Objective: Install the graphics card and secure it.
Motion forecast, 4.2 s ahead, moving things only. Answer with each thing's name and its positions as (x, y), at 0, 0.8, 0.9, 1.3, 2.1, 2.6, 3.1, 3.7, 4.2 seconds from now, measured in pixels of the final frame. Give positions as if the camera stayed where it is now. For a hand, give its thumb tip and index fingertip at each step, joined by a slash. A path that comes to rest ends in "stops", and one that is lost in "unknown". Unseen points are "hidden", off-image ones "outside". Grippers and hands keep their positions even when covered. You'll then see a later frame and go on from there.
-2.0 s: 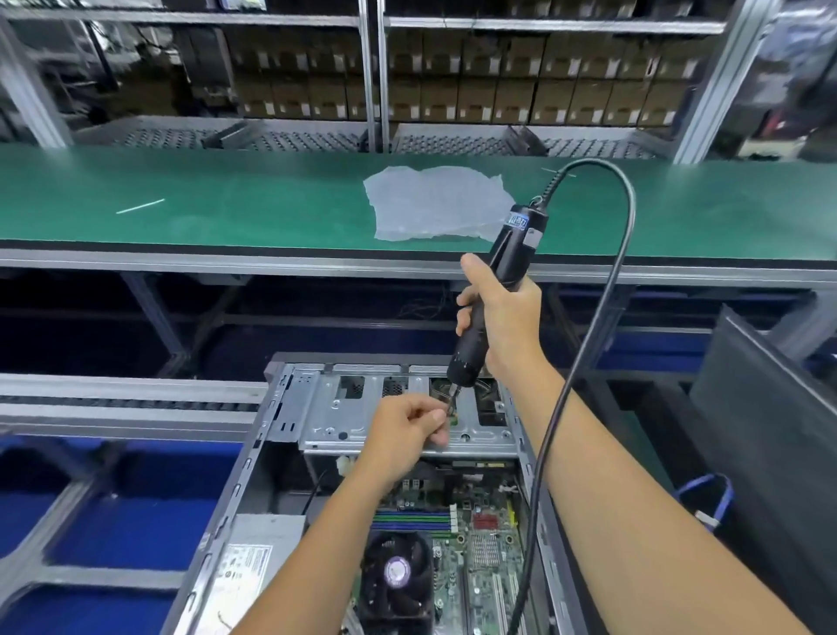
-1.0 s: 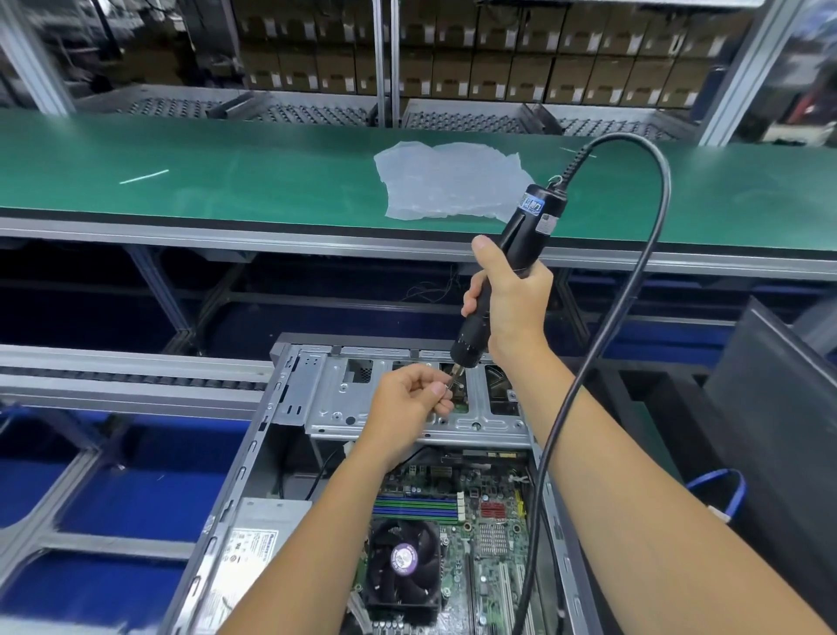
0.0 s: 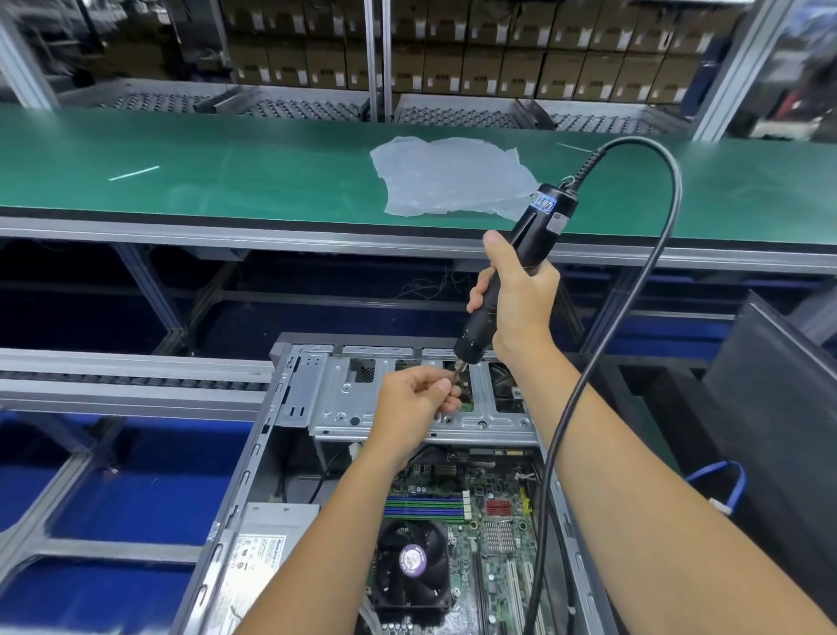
black corded electric screwdriver: (511, 276) (500, 281) (503, 285) (504, 281) (488, 293) (478, 293) (466, 296) (470, 298) (659, 289)
left hand: (444, 384)/(456, 377) (458, 395)/(466, 378) (461, 400)/(467, 381) (481, 481)/(471, 506) (473, 436)/(473, 434) (472, 436)/(472, 434) (474, 438)/(473, 435) (474, 430)/(474, 439) (573, 418)/(556, 444)
right hand: (484, 235)/(493, 249) (467, 247)/(476, 264) (469, 254)/(478, 269) (468, 248)/(480, 270) (456, 263)/(463, 281) (445, 270)/(453, 291) (433, 280)/(444, 302) (435, 276)/(448, 302) (621, 239)/(631, 271)

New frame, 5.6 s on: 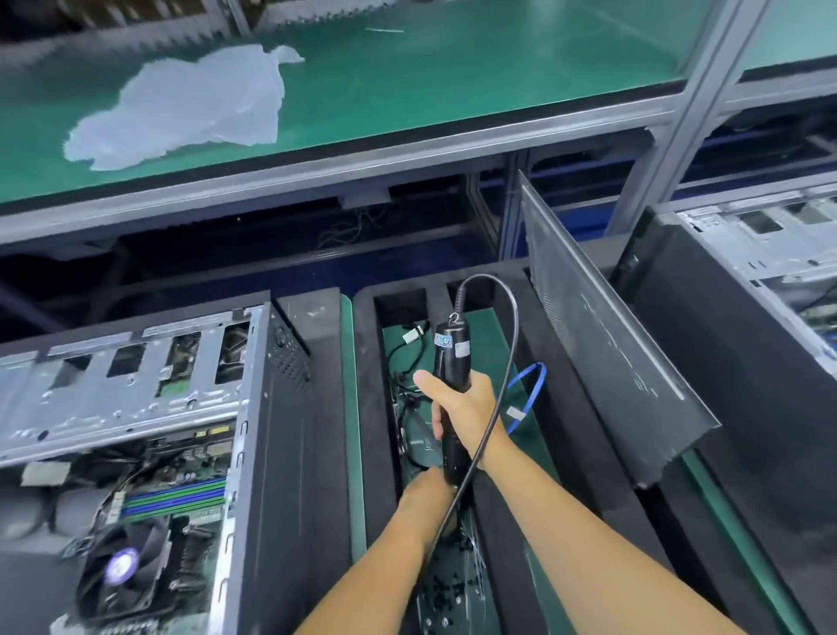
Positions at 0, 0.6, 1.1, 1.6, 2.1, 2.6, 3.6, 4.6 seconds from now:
black corded electric screwdriver: (454, 399) (322, 239) (57, 193) (65, 209) (90, 210) (126, 206) (121, 214) (143, 244)
left hand: (456, 480)/(450, 467) (327, 355)/(338, 343) (149, 361)/(155, 345) (160, 364)/(156, 354) (190, 343)/(191, 337) (200, 350)/(200, 339) (206, 351)/(200, 337) (204, 353)/(223, 339)
right hand: (415, 373)/(441, 402) (251, 186)/(298, 227) outside/(38, 159) outside/(41, 172) (13, 159)/(67, 193) (49, 149)/(103, 177) (54, 163)/(86, 192) (90, 215)/(117, 245)

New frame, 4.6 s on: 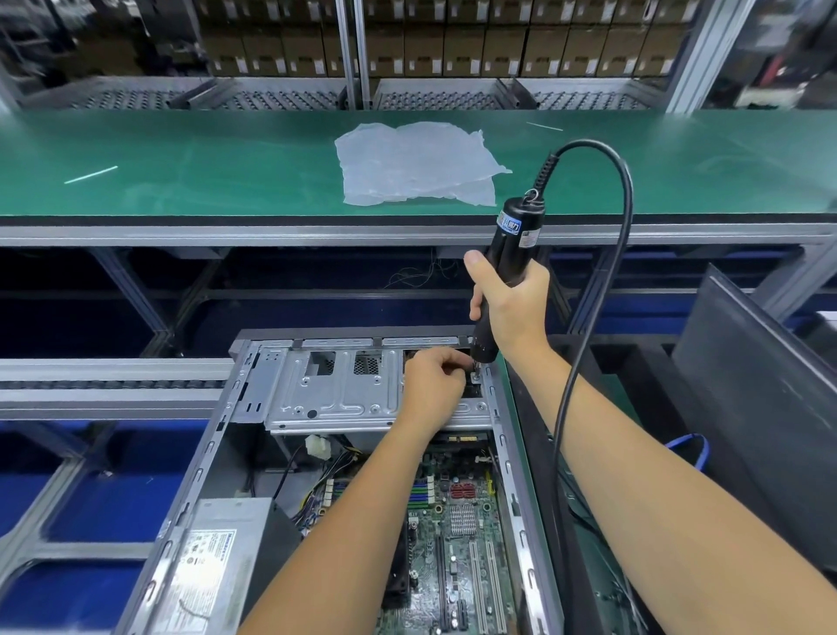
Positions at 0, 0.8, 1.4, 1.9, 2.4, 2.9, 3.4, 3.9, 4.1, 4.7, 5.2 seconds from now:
black corded electric screwdriver: (504, 279) (533, 257) (772, 396) (708, 501) (695, 499) (687, 496) (749, 403) (669, 246) (528, 246) (429, 271) (411, 299)
left hand: (453, 369)/(474, 360) (474, 373)/(479, 388) (643, 433)/(647, 445) (620, 569)/(618, 565) (608, 570)/(606, 566) (635, 571)/(639, 575) (637, 469)/(667, 474) (527, 368)/(545, 364) (442, 372)/(456, 368) (400, 390)/(404, 380) (386, 394)/(396, 393)
right hand: (471, 251)/(479, 275) (497, 228)/(500, 255) (721, 344)/(747, 394) (673, 461)/(692, 495) (659, 464)/(677, 497) (657, 459)/(666, 485) (732, 361)/(725, 376) (655, 182)/(643, 231) (499, 183)/(508, 230) (392, 220)/(401, 255) (371, 269)/(388, 298)

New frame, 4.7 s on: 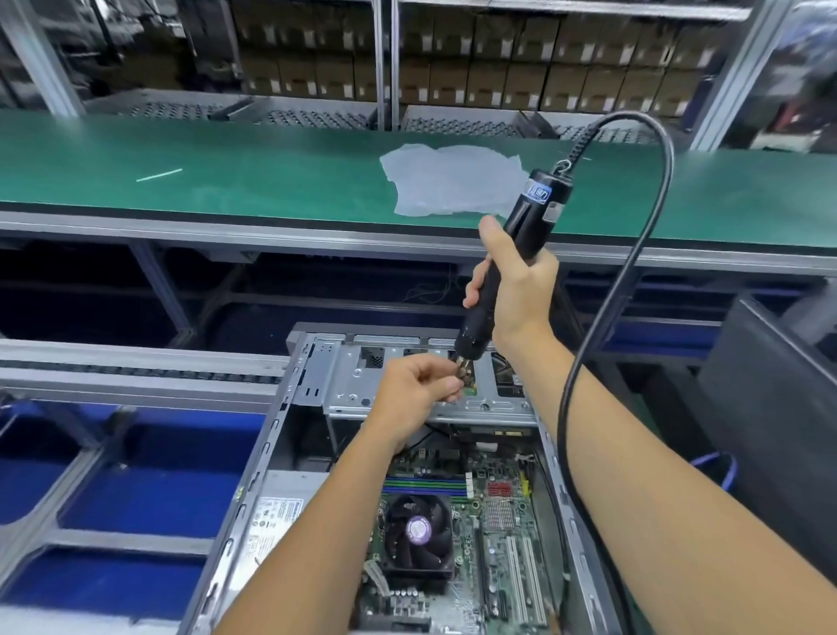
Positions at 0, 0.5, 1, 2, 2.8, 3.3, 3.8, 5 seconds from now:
black corded electric screwdriver: (507, 267) (479, 295) (469, 302) (655, 313) (730, 532) (717, 516) (733, 506) (609, 269)
left hand: (456, 381)/(462, 371) (437, 387)/(448, 386) (451, 395)/(455, 398) (583, 399)/(580, 408) (658, 598)/(637, 582) unknown
right hand: (479, 221)/(483, 252) (446, 266)/(458, 294) (435, 283)/(448, 310) (618, 277)/(628, 309) (687, 490)/(721, 526) (679, 482)/(700, 512) (697, 471)/(714, 501) (575, 219)/(581, 255)

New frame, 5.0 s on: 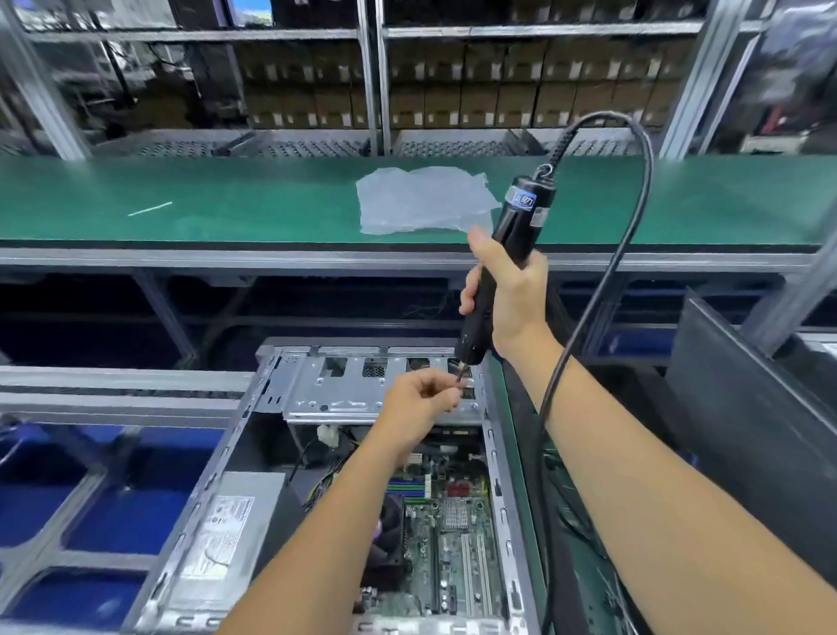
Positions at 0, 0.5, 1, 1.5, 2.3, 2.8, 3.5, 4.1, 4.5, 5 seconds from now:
black corded electric screwdriver: (500, 272) (497, 283) (501, 284) (500, 291) (509, 291) (502, 289) (500, 294) (485, 307) (481, 310) (518, 285)
left hand: (458, 392)/(465, 385) (458, 390)/(464, 394) (463, 388)/(471, 389) (470, 389)/(477, 383) (461, 389)/(476, 385) (459, 393)/(471, 391) (453, 380)/(472, 375) (466, 400)/(470, 395) (461, 399)/(469, 396) (472, 400)/(475, 401)
right hand: (466, 230)/(476, 261) (467, 246)/(475, 271) (473, 252)/(480, 274) (472, 260)/(477, 281) (485, 256)/(490, 277) (474, 259)/(483, 277) (471, 265)/(478, 286) (454, 284)/(463, 307) (450, 296)/(461, 313) (485, 258)/(496, 285)

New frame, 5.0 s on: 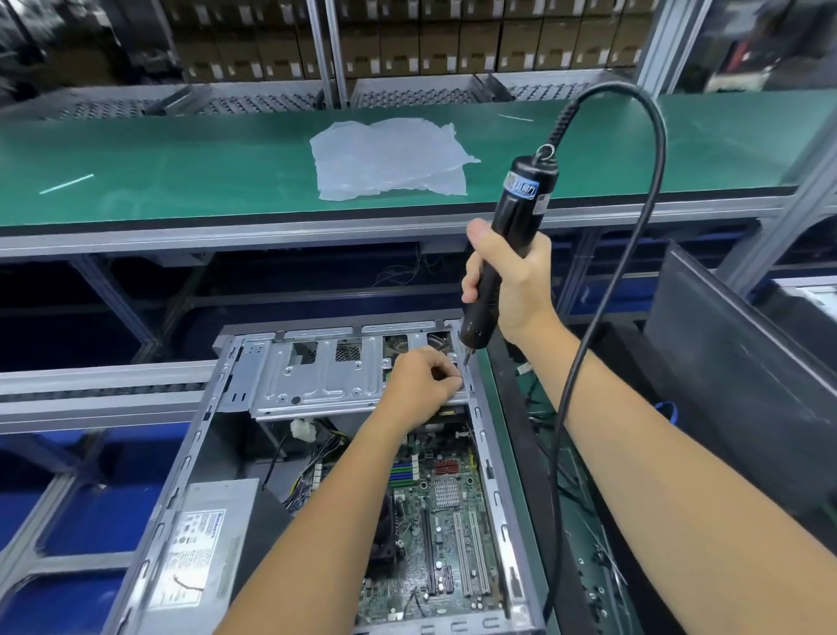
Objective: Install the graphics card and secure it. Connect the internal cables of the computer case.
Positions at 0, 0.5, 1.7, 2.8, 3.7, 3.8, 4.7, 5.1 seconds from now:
black corded electric screwdriver: (505, 254) (656, 299) (669, 442) (625, 453) (503, 492) stops
black internal cable with white label: hidden (529, 383) (529, 383) (550, 365) (501, 316) (502, 317) (512, 329) (512, 334)
left hand: (457, 378)/(461, 380) (516, 358)/(527, 356) (590, 422)/(599, 426) (566, 339)/(562, 362) (487, 257)/(490, 280) (491, 257)/(495, 278) (495, 272)/(508, 291) (495, 277)/(508, 297)
right hand: (465, 224)/(480, 255) (618, 255)/(626, 291) (625, 399)/(636, 438) (579, 407)/(587, 432) (487, 437)/(510, 439) (490, 446)/(508, 436) (484, 465)/(514, 458) (509, 462)/(525, 438)

